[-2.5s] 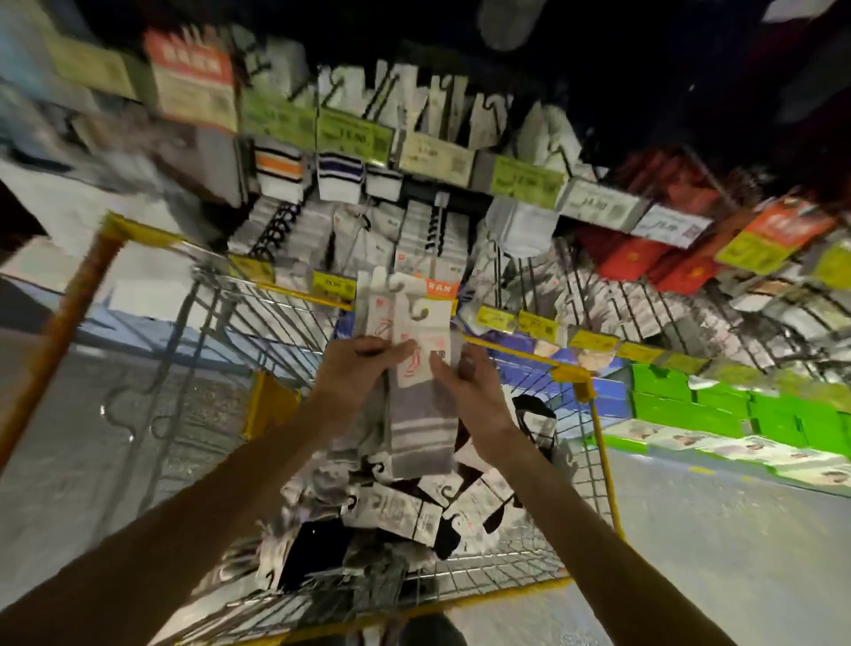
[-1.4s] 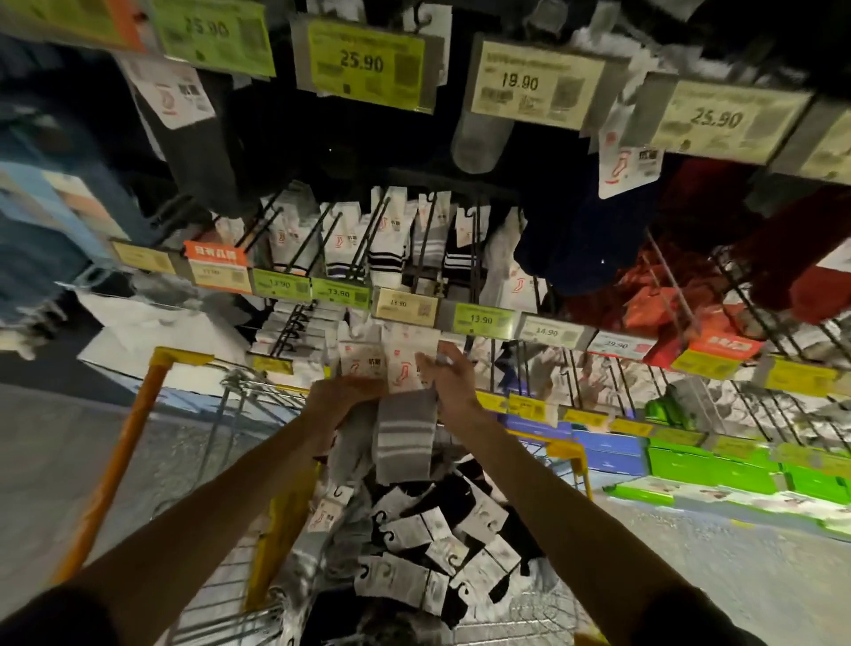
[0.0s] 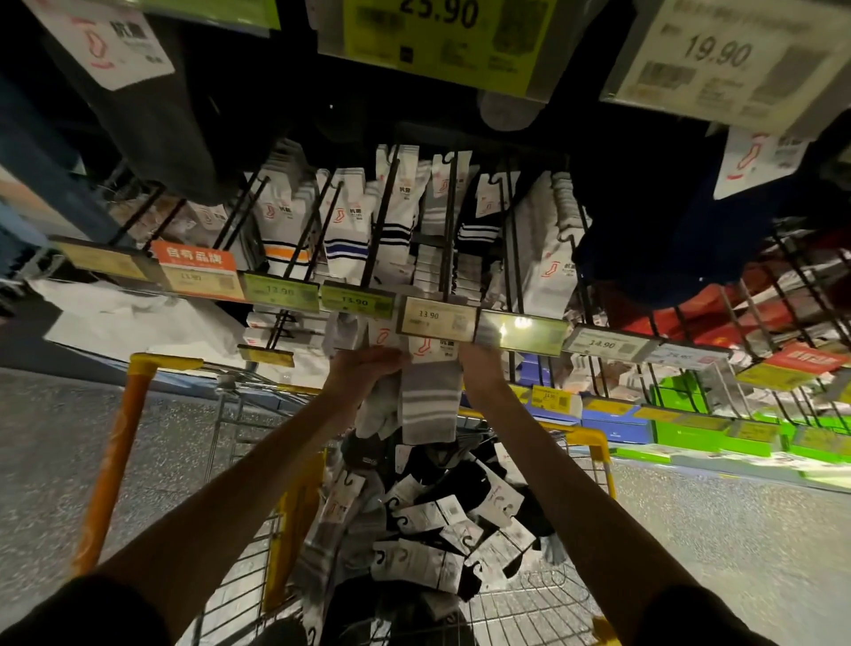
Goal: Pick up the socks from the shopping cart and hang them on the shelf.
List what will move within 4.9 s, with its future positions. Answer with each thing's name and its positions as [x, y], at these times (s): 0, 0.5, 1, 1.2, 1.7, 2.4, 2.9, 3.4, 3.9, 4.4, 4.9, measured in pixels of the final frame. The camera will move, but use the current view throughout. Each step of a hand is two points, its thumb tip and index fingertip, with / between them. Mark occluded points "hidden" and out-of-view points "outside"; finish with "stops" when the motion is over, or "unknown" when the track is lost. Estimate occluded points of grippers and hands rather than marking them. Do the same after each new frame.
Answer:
gray socks with white stripes: [431, 380] [433, 326] [434, 277] [439, 271] [439, 271] [439, 271] hidden hidden hidden hidden hidden
plain gray ankle socks: [380, 393] [374, 381] [374, 380] [383, 387] [410, 461] [511, 553] [754, 630] outside hidden hidden hidden
plain gray ankle socks: hidden hidden hidden hidden hidden [462, 539] [700, 629] outside hidden hidden hidden
left hand: [408, 365]/[403, 358] [392, 339]/[383, 335] [379, 368]/[378, 350] [382, 381]/[391, 354] [405, 451]/[388, 370] [495, 538]/[508, 466] [770, 552]/[800, 518] unknown

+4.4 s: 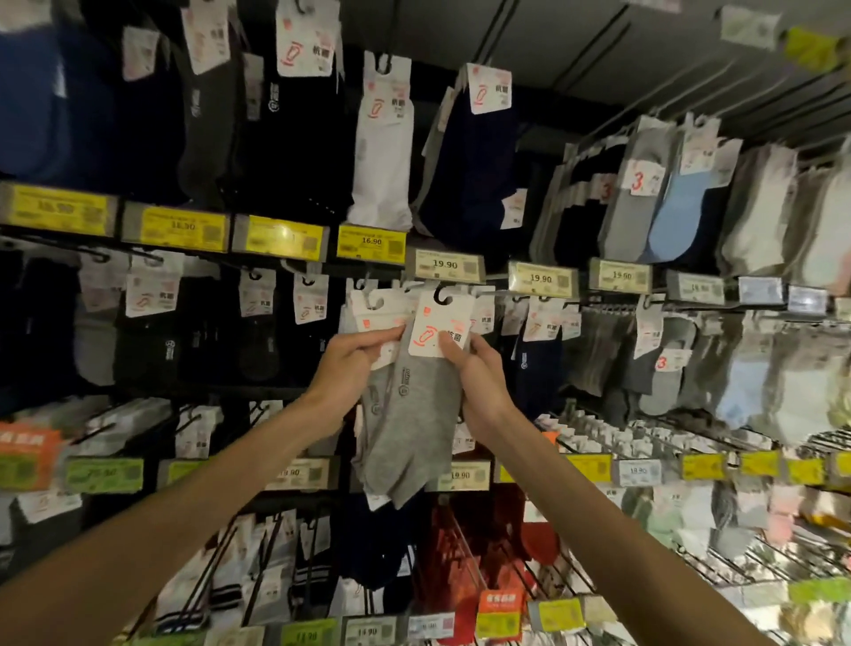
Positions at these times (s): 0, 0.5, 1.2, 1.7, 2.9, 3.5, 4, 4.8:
plain gray ankle socks: [420, 397] [432, 376] [424, 378] [425, 376] [409, 351] [421, 292] hidden hidden
plain gray ankle socks: [376, 393] [379, 375] [385, 376] [386, 375] [353, 394] [438, 407] [428, 382] [431, 376]
left hand: [376, 346]/[402, 329] [392, 319]/[416, 315] [422, 308]/[422, 314] [421, 310]/[424, 315] [362, 354]/[373, 342] [435, 365]/[410, 305] [434, 336]/[417, 302] [436, 326]/[418, 296]
right hand: [439, 336]/[438, 335] [441, 301]/[447, 287] [435, 277]/[435, 270] [442, 285]/[431, 274] [411, 326]/[423, 289] [445, 306]/[439, 315] [446, 283]/[440, 268] [439, 277]/[436, 271]

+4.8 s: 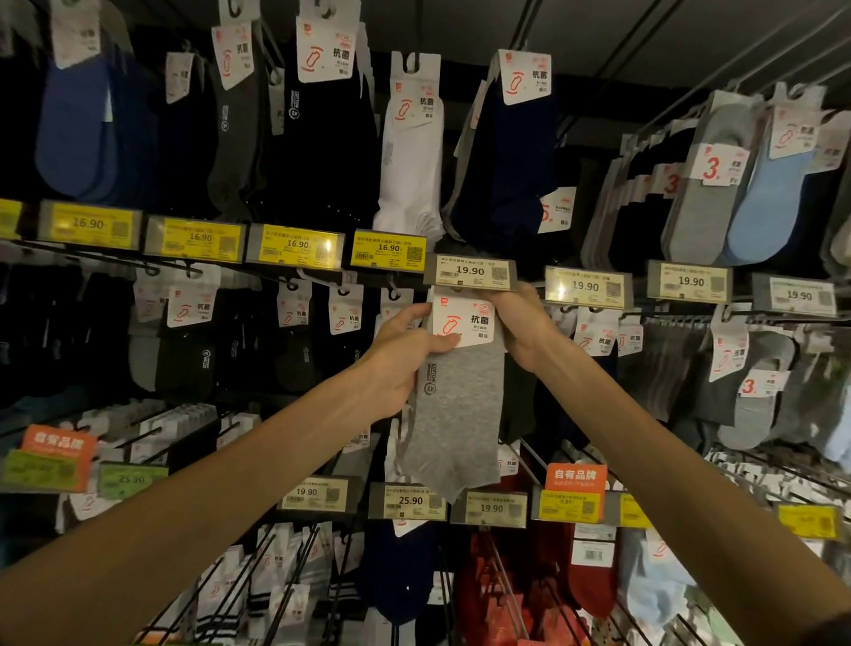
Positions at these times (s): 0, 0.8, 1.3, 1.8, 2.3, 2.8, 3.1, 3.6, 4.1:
plain gray ankle socks: [457, 394] [449, 393] [444, 376] [440, 369] [438, 370] [439, 348] [439, 348] hidden hidden
left hand: [460, 340]/[443, 306] [439, 343]/[433, 300] [430, 352]/[441, 310] [442, 329]/[436, 306] [441, 329]/[436, 306] [410, 387]/[420, 365] [328, 479]/[353, 444] outside outside
right hand: [466, 285]/[464, 278] [458, 314]/[465, 286] [442, 335]/[455, 287] [448, 344]/[454, 301] [438, 348]/[448, 306] [417, 392]/[410, 354] [343, 494]/[343, 475] outside outside

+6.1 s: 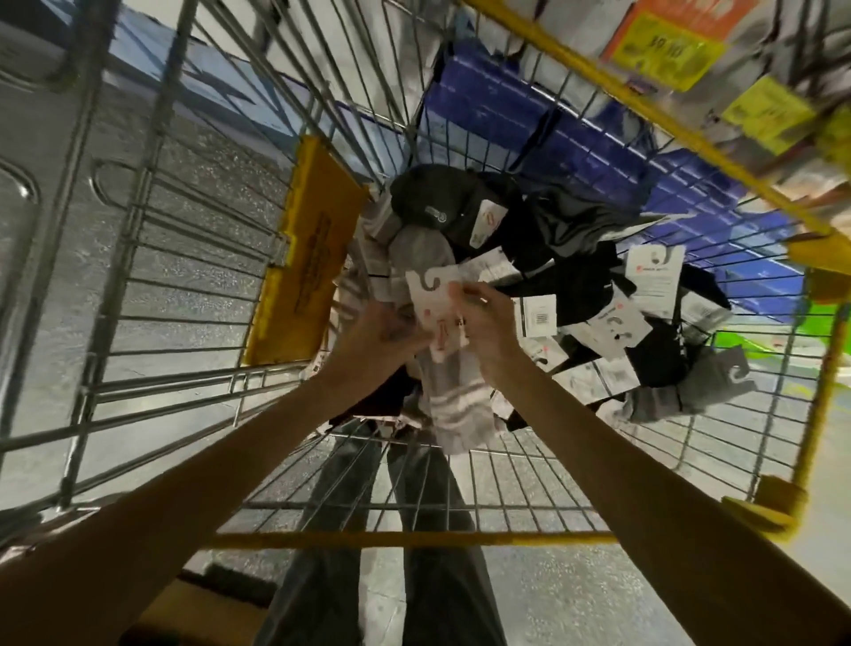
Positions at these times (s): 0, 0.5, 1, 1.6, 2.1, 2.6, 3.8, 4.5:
gray socks with white stripes: [449, 362] [434, 367] [394, 332] [343, 295] [342, 291] hidden hidden hidden
black ankle socks: hidden hidden [504, 344] [377, 350] [376, 352] [393, 339] [478, 211] [546, 54]
black socks with white stripes: hidden hidden hidden hidden hidden [543, 316] outside outside
left hand: [439, 338]/[426, 318] [454, 322]/[449, 316] [405, 307]/[378, 276] [387, 285]/[388, 286] [392, 312]/[386, 297] [403, 296]/[411, 284] [544, 109]/[538, 94] outside
right hand: [451, 291]/[448, 293] [494, 330]/[489, 286] [497, 311]/[524, 291] [387, 342]/[372, 312] [453, 397]/[461, 331] [579, 251]/[521, 226] [848, 106]/[805, 93] outside

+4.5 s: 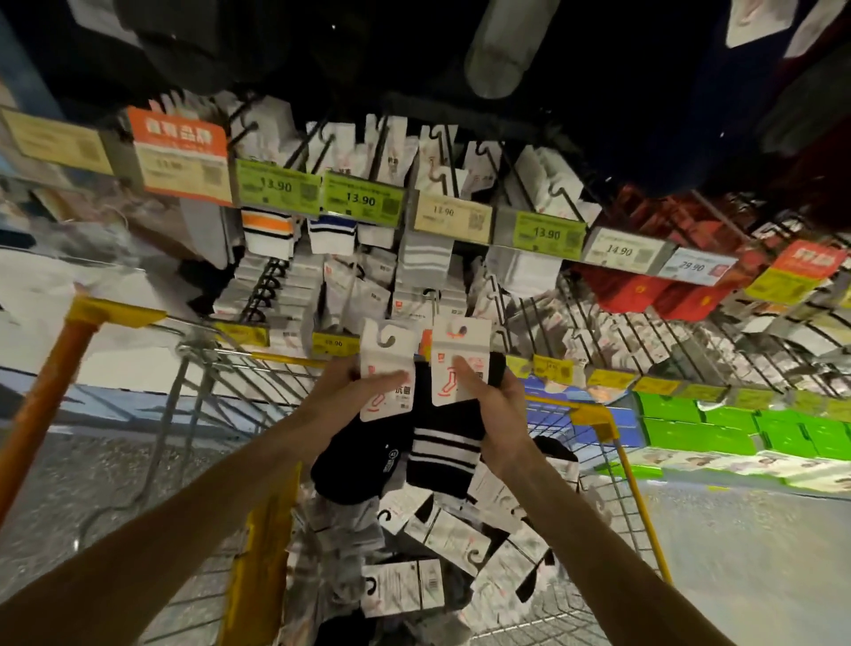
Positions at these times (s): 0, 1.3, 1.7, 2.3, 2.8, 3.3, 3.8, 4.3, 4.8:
black ankle socks: [368, 420] [444, 304] [439, 307] [431, 312] [447, 383] [522, 304] hidden hidden hidden
black socks with white stripes: [452, 406] [497, 297] [494, 256] [489, 203] stops
left hand: [407, 377]/[410, 364] [457, 264]/[452, 256] unknown
right hand: [454, 365]/[456, 355] [511, 246]/[514, 245] unknown

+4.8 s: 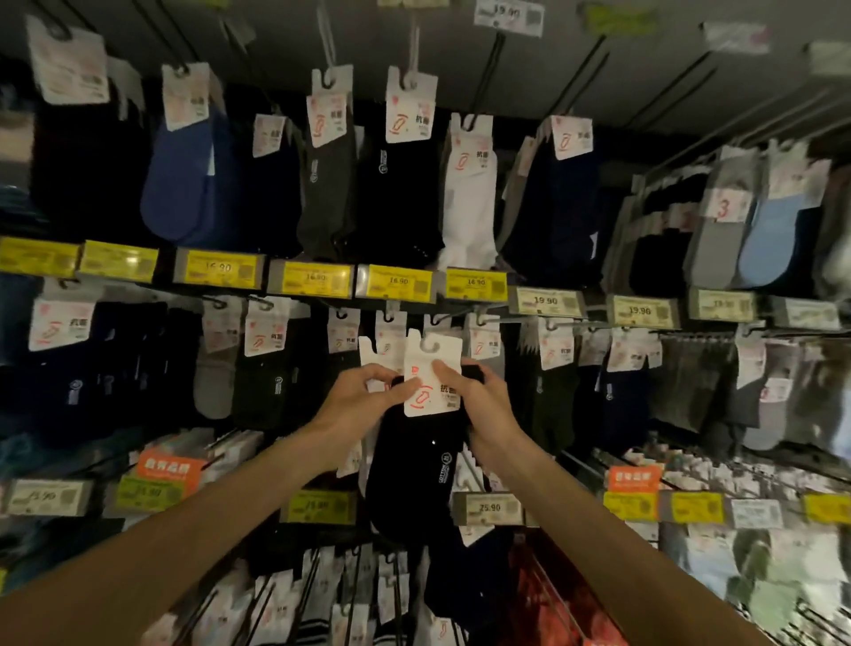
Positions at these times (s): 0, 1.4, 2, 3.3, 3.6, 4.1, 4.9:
gray socks with white stripes: [374, 400] [332, 378] [324, 398] [340, 415] [343, 432] [318, 645] outside
black ankle socks: [420, 440] [378, 393] [390, 381] [390, 374] [390, 374] [390, 374] hidden
left hand: [415, 381]/[407, 382] [375, 337]/[367, 340] [336, 359]/[331, 351] [343, 386]/[344, 369] [344, 404]/[312, 343] [323, 599]/[319, 555] outside
right hand: [430, 366]/[437, 363] [399, 312]/[407, 304] [403, 335]/[403, 324] [381, 382]/[376, 380] [365, 419]/[364, 393] [324, 637]/[336, 578] outside

